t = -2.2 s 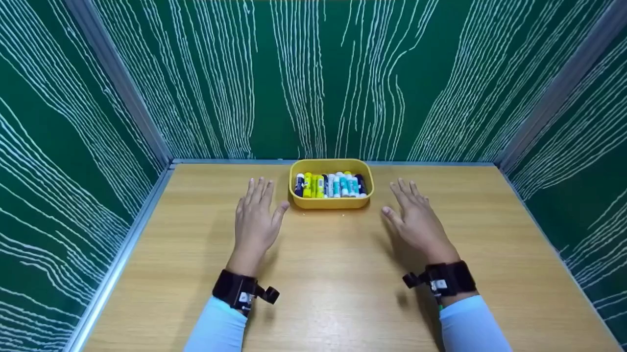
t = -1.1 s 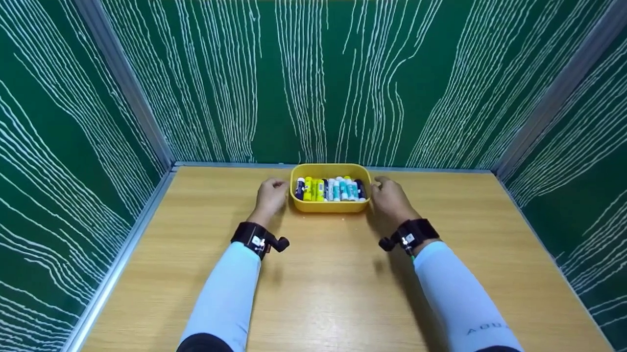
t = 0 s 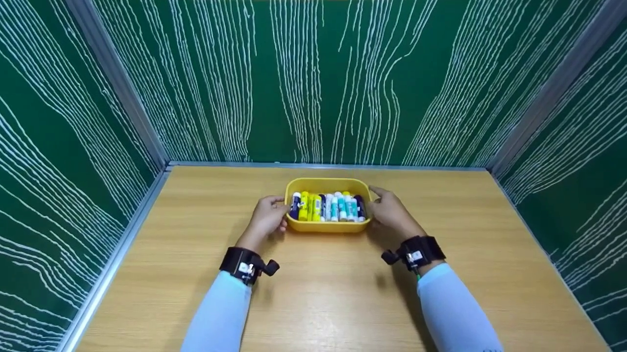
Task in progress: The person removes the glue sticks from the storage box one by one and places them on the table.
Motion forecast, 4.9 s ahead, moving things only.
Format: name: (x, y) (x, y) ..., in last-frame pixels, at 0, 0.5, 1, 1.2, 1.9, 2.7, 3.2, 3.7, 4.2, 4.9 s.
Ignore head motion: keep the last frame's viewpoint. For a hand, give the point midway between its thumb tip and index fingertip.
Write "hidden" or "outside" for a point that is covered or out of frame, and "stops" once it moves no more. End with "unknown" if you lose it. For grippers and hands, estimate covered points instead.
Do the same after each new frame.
yellow plastic storage box: (328, 206) (327, 220) (332, 229) stops
teal and white glue stick: (349, 208) (349, 208) (349, 208) (349, 208) (349, 208) (349, 208) (349, 208) (349, 208) (353, 239) (351, 237)
left hand: (300, 200) (297, 210) (300, 222) (299, 216) stops
right hand: (383, 194) (381, 204) (385, 212) (385, 213) (386, 215) (387, 216) (386, 214) (369, 219) (362, 228) (357, 229)

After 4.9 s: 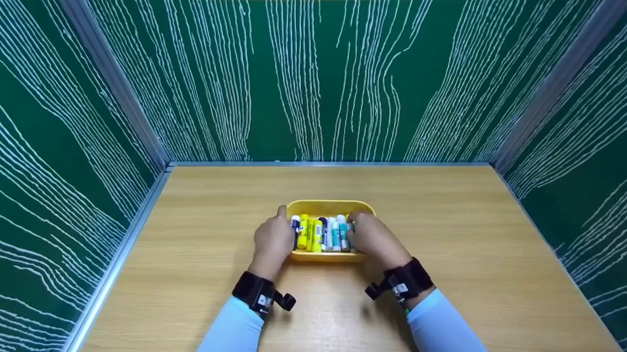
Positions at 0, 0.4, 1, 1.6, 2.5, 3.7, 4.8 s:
teal and white glue stick: (350, 235) (349, 234) (367, 217) (387, 224) hidden hidden hidden
right hand: (359, 227) (357, 226) (375, 205) (395, 210) (386, 223) (391, 205) (352, 221)

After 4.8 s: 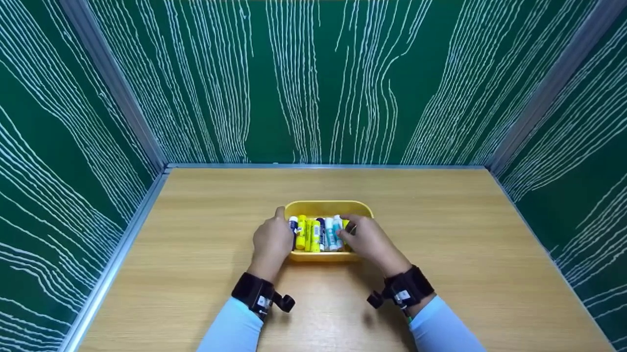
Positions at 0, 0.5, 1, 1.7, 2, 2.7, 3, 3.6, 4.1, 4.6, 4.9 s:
teal and white glue stick: (338, 231) (338, 231) (337, 232) (340, 233) (345, 231) (381, 214) (390, 222) (382, 233) stops
right hand: (350, 223) (348, 225) (348, 226) (349, 228) (355, 221) (393, 204) (399, 212) (392, 225) stops

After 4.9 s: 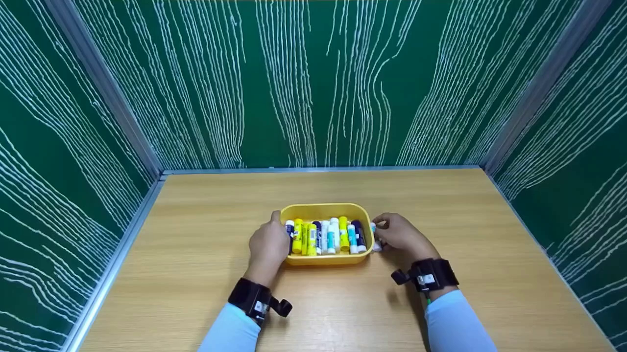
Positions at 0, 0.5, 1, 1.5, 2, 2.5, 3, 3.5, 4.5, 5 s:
teal and white glue stick: (352, 239) (352, 239) (352, 239) (352, 239) (349, 237) (347, 236) (347, 236) (350, 237) (369, 224) (384, 223)
right hand: (383, 225) (391, 214) (378, 209) (359, 220) (364, 232) (356, 231) (356, 231) (358, 226) (376, 211) (393, 211)

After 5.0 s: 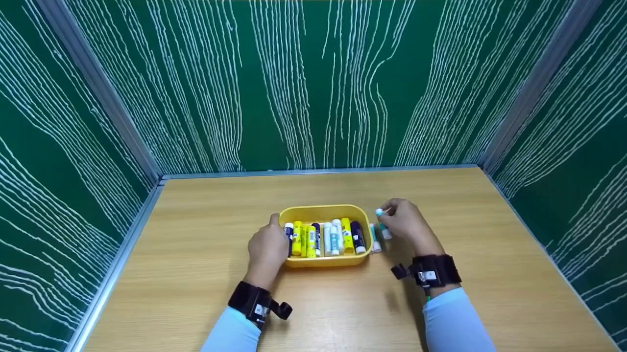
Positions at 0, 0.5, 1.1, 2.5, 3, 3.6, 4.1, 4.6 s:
teal and white glue stick: (383, 224) (382, 234) stops
right hand: (391, 211) (392, 223) (390, 227) (391, 229) (392, 225) (377, 213) (348, 227) (344, 232)

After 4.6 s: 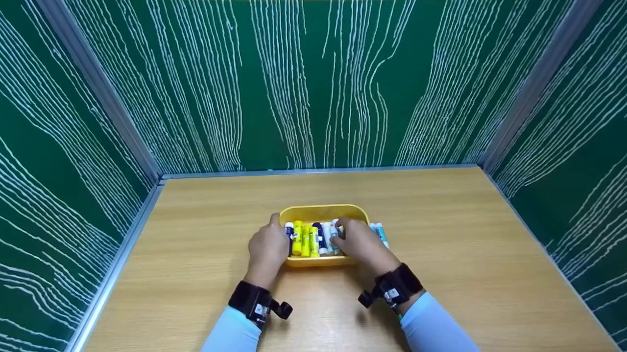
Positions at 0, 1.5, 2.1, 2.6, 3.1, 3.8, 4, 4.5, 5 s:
teal and white glue stick: (335, 238) (344, 237) (378, 218) (392, 229) (390, 235) stops
right hand: (344, 232) (352, 225) (388, 207) (401, 219) (401, 225) (397, 226) (397, 224) (399, 220) (402, 220)

